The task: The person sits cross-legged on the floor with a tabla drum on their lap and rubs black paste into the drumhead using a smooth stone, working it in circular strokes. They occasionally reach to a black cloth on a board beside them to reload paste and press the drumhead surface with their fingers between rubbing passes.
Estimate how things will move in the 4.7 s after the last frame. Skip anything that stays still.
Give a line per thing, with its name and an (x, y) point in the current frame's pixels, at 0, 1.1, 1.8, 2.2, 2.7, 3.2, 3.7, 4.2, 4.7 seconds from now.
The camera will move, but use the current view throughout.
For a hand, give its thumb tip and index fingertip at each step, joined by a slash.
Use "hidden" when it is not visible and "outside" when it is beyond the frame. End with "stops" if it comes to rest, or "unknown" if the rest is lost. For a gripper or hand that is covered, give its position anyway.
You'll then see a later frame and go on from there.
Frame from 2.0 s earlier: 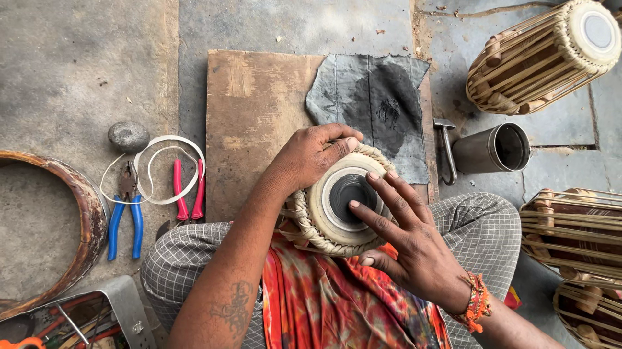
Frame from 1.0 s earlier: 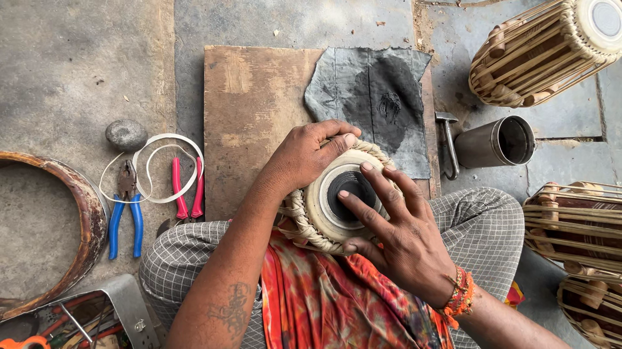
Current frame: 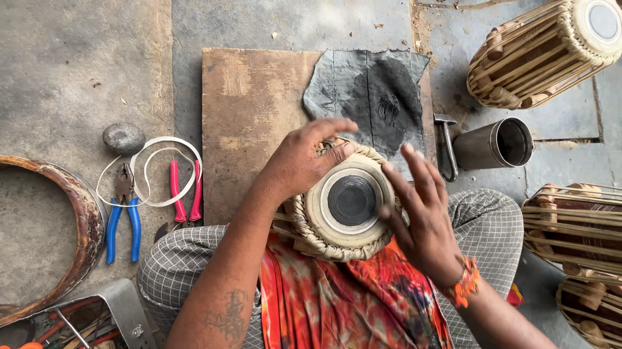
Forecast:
tabla drum with black center patch: (347, 203) (347, 204) (348, 205) (348, 206) (349, 205) (346, 202) (344, 200) (344, 200) (318, 192)
left hand: (352, 147)/(350, 128) (352, 144)/(347, 126) (354, 148)/(358, 140) (355, 148)/(357, 141) (353, 148)/(356, 140) (349, 145)/(351, 137) (352, 145)/(350, 138) (346, 143)/(347, 138) (304, 134)/(293, 134)
right hand: (380, 212)/(385, 169) (360, 267)/(355, 210) (358, 261)/(352, 207) (360, 272)/(357, 214) (346, 252)/(347, 199) (352, 238)/(358, 192) (367, 230)/(365, 186) (344, 241)/(343, 189) outside

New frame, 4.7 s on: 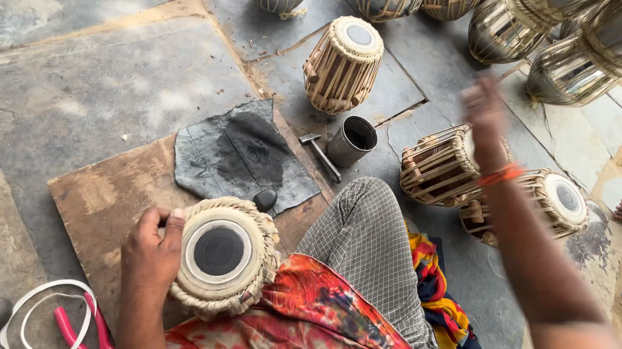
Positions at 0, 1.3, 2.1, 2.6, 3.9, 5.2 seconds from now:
tabla drum with black center patch: (222, 254) (240, 246) (240, 248) stops
left hand: (179, 212)/(172, 216) (220, 193)/(221, 194) (210, 196)/(193, 185) (220, 201)/(221, 194) (218, 201)/(222, 195) (215, 202)/(218, 195)
right hand: (465, 112)/(480, 75) (253, 293)/(225, 250) (265, 283)/(239, 243) (257, 294)/(228, 254) (253, 285)/(225, 246) (252, 290)/(232, 248)

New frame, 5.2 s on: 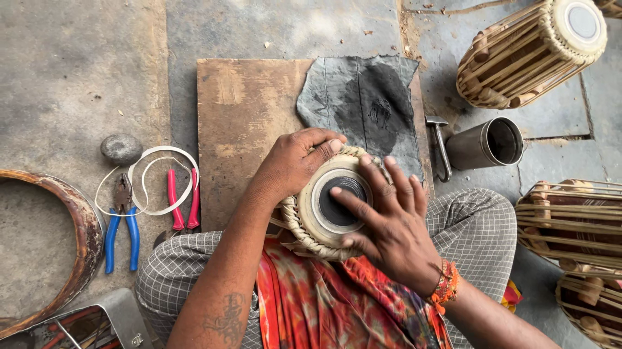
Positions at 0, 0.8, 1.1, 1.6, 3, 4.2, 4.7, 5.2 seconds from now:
left hand: (338, 146)/(340, 139) (342, 145)/(342, 130) (342, 146)/(343, 140) (332, 143)/(312, 133) (343, 148)/(345, 143) (323, 142)/(315, 142) (342, 145)/(338, 144) (329, 141)/(320, 140)
right hand: (343, 246)/(338, 197) (348, 265)/(339, 211) (349, 248)/(346, 197) (356, 264)/(347, 207) (352, 250)/(351, 198) (343, 245)/(345, 193) (343, 251)/(339, 197) (341, 251)/(341, 197)

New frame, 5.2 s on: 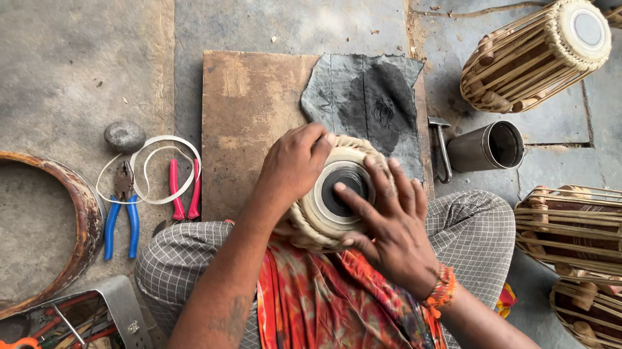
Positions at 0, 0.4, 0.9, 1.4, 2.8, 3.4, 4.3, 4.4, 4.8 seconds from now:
left hand: (333, 136)/(323, 135) (345, 140)/(344, 132) (332, 137)/(320, 137) (341, 140)/(338, 139) (325, 132)/(309, 129) (338, 133)/(340, 130) (332, 130)/(325, 129) (324, 128)/(312, 133) (343, 141)/(343, 134)

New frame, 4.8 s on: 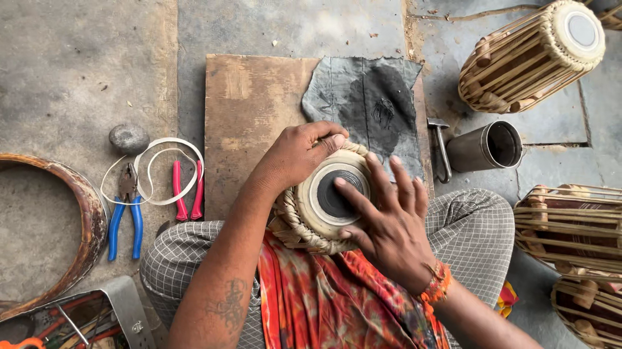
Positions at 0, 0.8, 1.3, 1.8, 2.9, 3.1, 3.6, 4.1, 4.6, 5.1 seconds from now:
left hand: (344, 140)/(344, 134) (340, 139)/(344, 131) (326, 134)/(311, 137) (346, 138)/(348, 132) (340, 135)/(336, 134) (327, 132)/(318, 135) (343, 136)/(346, 129) (322, 131)/(316, 128) (338, 133)/(333, 133) (341, 133)/(339, 120)
right hand: (338, 241)/(342, 191) (340, 243)/(340, 194) (344, 237)/(347, 185) (349, 235)/(350, 183) (341, 244)/(346, 190) (337, 236)/(340, 187) (341, 236)/(342, 187) (344, 236)/(348, 185) (344, 232)/(351, 182) (340, 246)/(343, 191)

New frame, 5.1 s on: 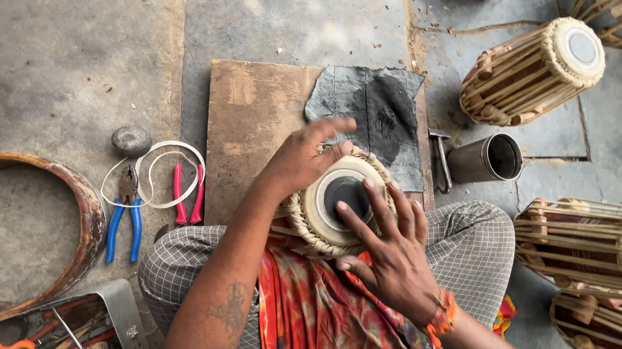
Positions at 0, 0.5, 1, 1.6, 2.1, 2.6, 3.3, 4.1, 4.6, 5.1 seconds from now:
left hand: (344, 142)/(342, 129) (337, 145)/(328, 144) (346, 144)/(346, 140) (344, 145)/(338, 137) (336, 145)/(335, 140) (343, 146)/(346, 141) (346, 148)/(343, 144) (332, 147)/(321, 148) (342, 145)/(347, 139) (337, 141)/(331, 132)
right hand: (341, 255)/(345, 200) (339, 251)/(342, 202) (341, 242)/(344, 195) (340, 255)/(344, 202) (337, 252)/(341, 201) (344, 245)/(343, 197) (360, 260)/(361, 205) (341, 248)/(348, 196) (346, 246)/(354, 195) (343, 256)/(349, 201)

